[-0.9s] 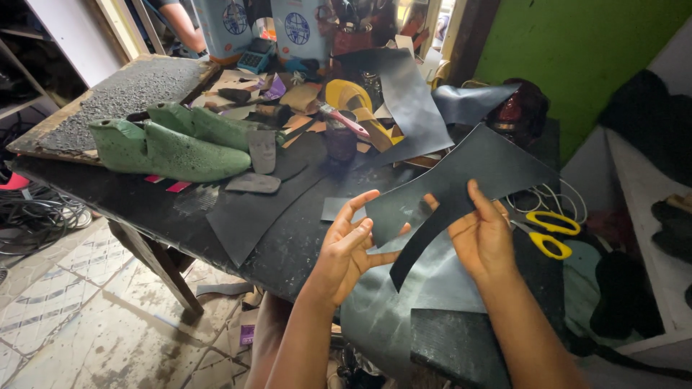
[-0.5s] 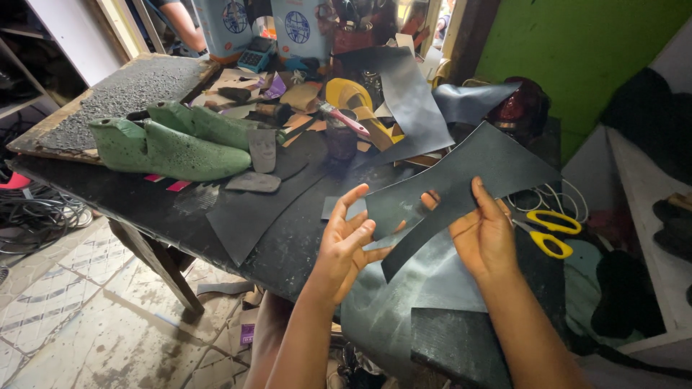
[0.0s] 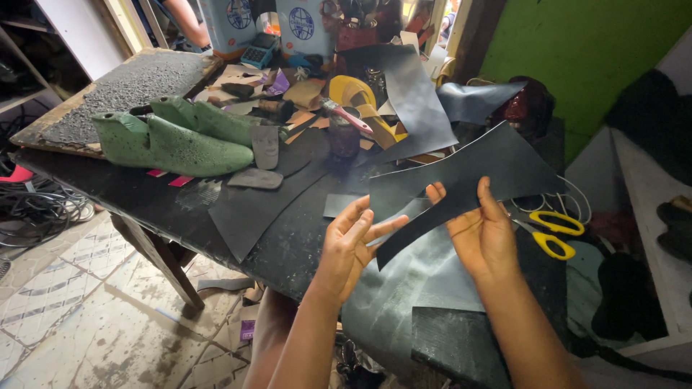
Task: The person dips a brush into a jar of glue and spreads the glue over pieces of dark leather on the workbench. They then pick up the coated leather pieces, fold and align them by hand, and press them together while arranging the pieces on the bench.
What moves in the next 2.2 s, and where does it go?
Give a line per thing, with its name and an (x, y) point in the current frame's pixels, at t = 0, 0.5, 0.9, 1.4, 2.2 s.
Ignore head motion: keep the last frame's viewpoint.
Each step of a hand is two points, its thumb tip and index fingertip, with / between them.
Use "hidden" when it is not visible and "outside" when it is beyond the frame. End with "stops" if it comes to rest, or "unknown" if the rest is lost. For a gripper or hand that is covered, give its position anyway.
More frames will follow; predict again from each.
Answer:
forked black leather piece: (470, 173) (455, 186) (454, 189) stops
left hand: (369, 212)/(376, 195) (356, 204)/(369, 208) (343, 200)/(362, 206) (344, 199)/(366, 204) (346, 201)/(361, 209)
right hand: (489, 180)/(469, 170) (478, 184)/(470, 170) (480, 184)/(476, 170) (480, 183)/(476, 170) (474, 187)/(479, 175)

